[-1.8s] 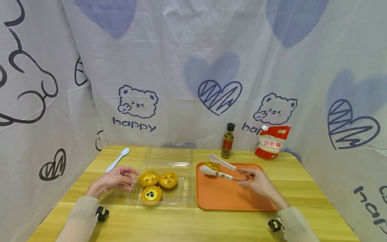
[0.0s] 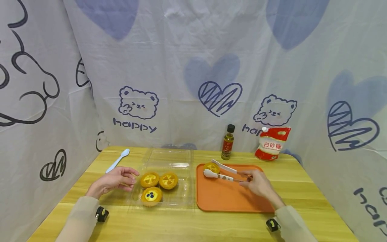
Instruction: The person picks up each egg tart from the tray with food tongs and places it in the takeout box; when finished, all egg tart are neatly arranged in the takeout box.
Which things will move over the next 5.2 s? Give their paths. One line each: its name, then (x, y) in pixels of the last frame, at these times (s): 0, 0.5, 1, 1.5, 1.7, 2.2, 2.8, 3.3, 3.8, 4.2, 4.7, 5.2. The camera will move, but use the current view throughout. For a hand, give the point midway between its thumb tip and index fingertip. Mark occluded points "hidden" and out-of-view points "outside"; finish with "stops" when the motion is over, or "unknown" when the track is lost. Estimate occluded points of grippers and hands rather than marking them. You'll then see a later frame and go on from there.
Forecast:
white food tongs: (230, 174) (229, 173) (226, 172) (220, 170) (216, 172) (211, 174) (204, 181) (202, 183) stops
egg tart with yellow fruit: (212, 169) (211, 168) (207, 166) (199, 163) (195, 165) (188, 169) (181, 181) (179, 186) (180, 191) (177, 193) stops
right hand: (234, 174) (235, 174) (234, 174) (227, 172) (224, 173) (219, 174) (212, 178) (210, 180) stops

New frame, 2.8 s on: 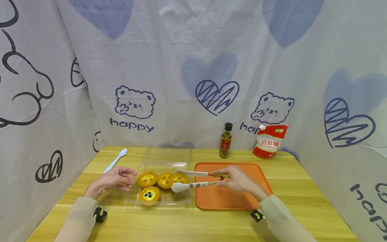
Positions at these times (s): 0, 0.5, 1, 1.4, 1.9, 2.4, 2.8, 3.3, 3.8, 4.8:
white food tongs: (203, 179) (200, 182) (199, 183) (197, 183) (198, 182) (198, 182) (199, 183) (203, 183) (209, 182) (233, 179)
egg tart with yellow fruit: (179, 180) (177, 186) (178, 190) (175, 192) stops
right hand: (210, 177) (208, 179) (208, 178) (204, 178) (206, 177) (207, 179) (207, 180) (210, 180) (217, 181) (240, 183)

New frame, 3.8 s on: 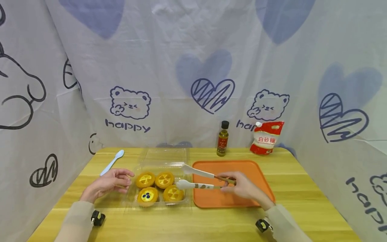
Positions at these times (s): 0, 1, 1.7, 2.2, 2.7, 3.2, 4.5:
white food tongs: (207, 181) (231, 177) (250, 173) (262, 173) (272, 173) (282, 175) (279, 179)
right hand: (215, 179) (238, 180) (254, 178) (264, 179) (271, 180) (279, 180) (277, 184)

